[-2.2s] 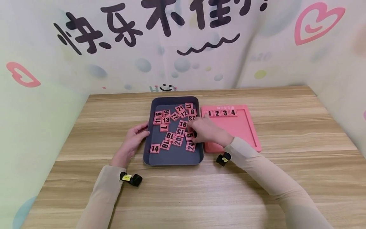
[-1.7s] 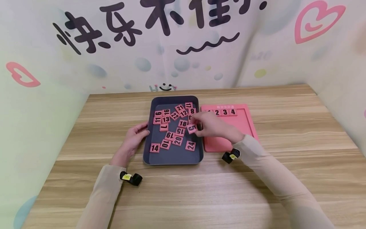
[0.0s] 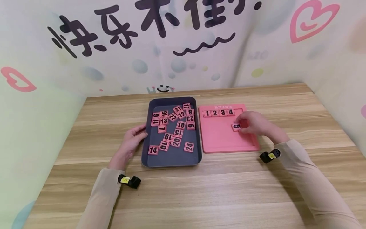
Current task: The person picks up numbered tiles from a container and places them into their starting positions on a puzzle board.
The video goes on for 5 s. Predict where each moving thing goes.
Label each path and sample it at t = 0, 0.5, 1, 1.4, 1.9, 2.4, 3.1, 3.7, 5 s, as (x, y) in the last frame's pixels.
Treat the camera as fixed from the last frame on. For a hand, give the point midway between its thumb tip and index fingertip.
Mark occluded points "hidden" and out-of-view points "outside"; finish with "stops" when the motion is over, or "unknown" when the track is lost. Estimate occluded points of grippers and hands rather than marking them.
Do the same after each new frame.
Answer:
pink number 5 tile: (236, 127) (236, 127) (238, 124) (239, 122) (239, 121) (240, 119) (239, 118) (240, 119) (239, 111)
right hand: (237, 127) (235, 127) (237, 126) (239, 124) (238, 124) (239, 122) (240, 120) (240, 120) (242, 114)

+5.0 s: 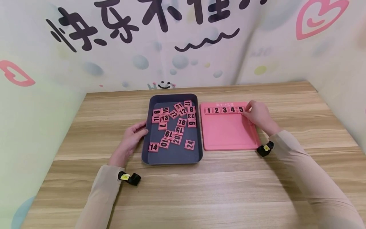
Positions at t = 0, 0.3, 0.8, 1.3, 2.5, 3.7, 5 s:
pink number 6 tile: (157, 111) (157, 111) (157, 111) (157, 111) (157, 112) (171, 103) (213, 121)
right hand: (244, 112) (243, 112) (219, 105) (178, 105) (155, 111) (169, 105) (211, 122)

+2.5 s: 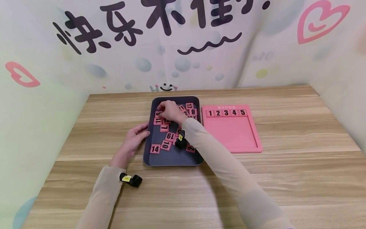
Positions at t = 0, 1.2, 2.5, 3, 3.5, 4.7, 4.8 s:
pink number 6 tile: (159, 114) (173, 105) (215, 123) (211, 121) stops
right hand: (158, 112) (171, 107) (213, 124) (214, 123) (212, 122) (163, 124) (163, 125)

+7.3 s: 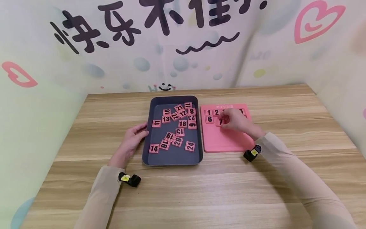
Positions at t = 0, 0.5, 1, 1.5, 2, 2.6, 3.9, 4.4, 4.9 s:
right hand: (219, 123) (220, 121) (220, 120) (204, 116) (186, 121) (185, 110) (181, 112) (183, 106) (183, 112)

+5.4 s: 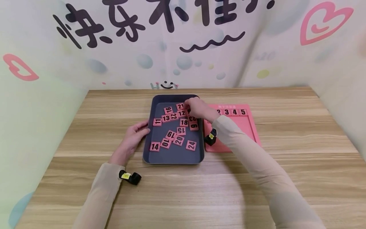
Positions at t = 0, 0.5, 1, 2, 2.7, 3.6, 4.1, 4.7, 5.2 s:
pink number 8 tile: (189, 110) (189, 110) (190, 110) (226, 119) (234, 125) (228, 118) stops
right hand: (186, 111) (187, 111) (186, 111) (222, 120) (231, 127) (230, 124) (230, 124) (210, 119) (188, 126)

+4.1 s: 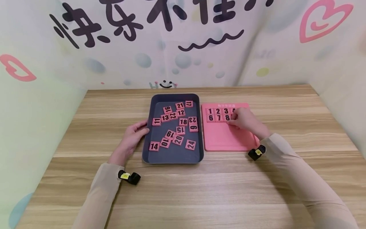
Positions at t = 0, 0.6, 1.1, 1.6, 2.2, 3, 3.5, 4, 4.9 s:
pink number 9 tile: (193, 128) (193, 128) hidden hidden (189, 129) (189, 127) (216, 117) (240, 123) (236, 119)
right hand: (229, 123) (209, 118) (187, 125) (186, 127) (183, 128) (184, 127) (213, 118) (236, 123) (238, 120)

